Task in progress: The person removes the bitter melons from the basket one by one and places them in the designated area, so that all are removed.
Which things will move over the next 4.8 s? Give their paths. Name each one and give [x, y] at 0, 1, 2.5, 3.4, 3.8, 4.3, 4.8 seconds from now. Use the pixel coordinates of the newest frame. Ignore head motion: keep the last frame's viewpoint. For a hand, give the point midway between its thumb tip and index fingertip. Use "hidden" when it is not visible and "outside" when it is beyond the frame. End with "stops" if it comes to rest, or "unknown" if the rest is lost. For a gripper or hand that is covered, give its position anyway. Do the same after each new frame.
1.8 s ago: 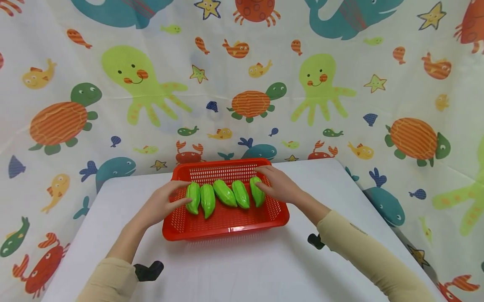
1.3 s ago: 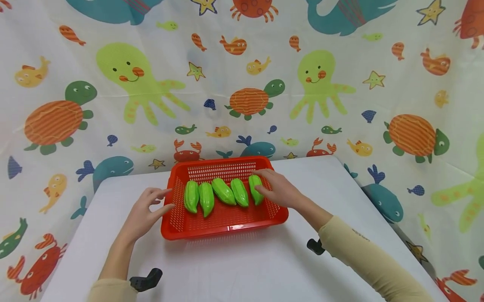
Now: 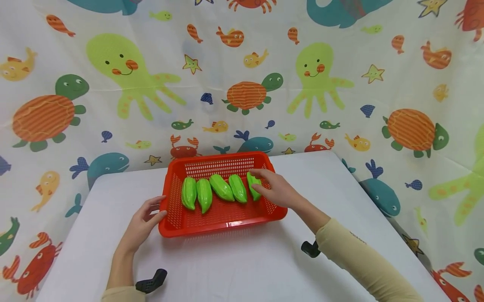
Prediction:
right hand: [246, 180] [237, 172] [200, 162] [179, 170] [177, 172] [175, 172] [175, 179]

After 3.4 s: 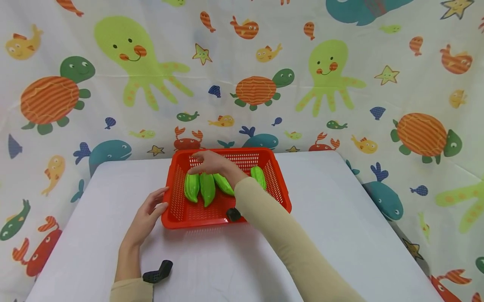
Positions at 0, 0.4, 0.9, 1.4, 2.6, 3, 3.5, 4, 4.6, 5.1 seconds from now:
green toy bitter melon: [192, 186] [192, 186] [192, 186] [192, 186] [194, 188] [195, 187] [196, 186] [196, 183] [194, 179] [195, 170]
right hand: [185, 164] [182, 166] [181, 166] [181, 173] [184, 185] [182, 185] [182, 183] [182, 180] [180, 175] [183, 166]

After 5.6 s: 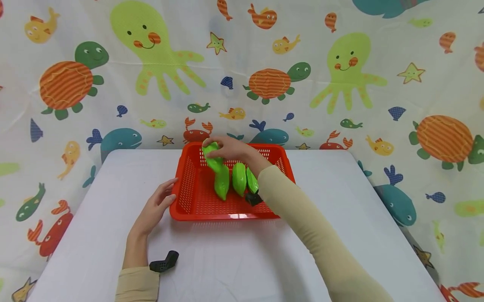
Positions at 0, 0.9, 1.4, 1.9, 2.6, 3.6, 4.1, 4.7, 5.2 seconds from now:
green toy bitter melon: [213, 157] [240, 145] [267, 140] [283, 142] [301, 152] [305, 171] [304, 171] stops
right hand: [200, 152] [230, 139] [261, 131] [278, 132] [295, 144] [300, 165] stops

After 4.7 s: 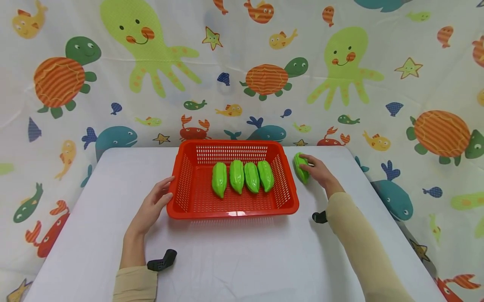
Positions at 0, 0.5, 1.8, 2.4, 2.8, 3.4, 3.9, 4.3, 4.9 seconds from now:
right hand: [296, 160] [297, 159] [302, 145] [292, 129] [283, 126] [265, 124] [253, 120] [243, 120] [231, 127]

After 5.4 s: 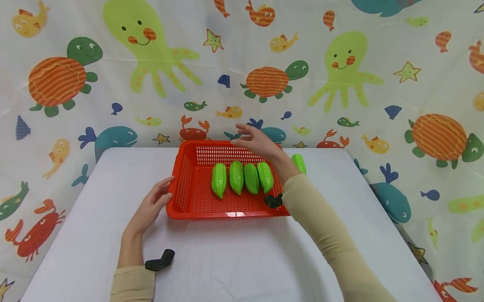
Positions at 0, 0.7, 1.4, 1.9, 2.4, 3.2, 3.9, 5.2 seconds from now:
right hand: [229, 133] [219, 146] [214, 156] [213, 161] [212, 165] [206, 173] [203, 177] [203, 172]

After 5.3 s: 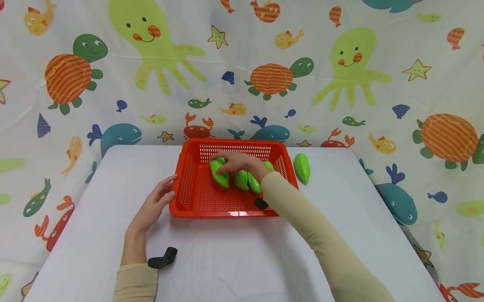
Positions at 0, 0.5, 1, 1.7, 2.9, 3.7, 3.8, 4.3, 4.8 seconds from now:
green toy bitter melon: [219, 172] [224, 162] [230, 151] [242, 147] [288, 137] [310, 149] [312, 151] [318, 162] [318, 168]
right hand: [208, 167] [213, 155] [220, 145] [234, 139] [284, 127] [307, 140] [309, 142] [315, 154] [315, 160]

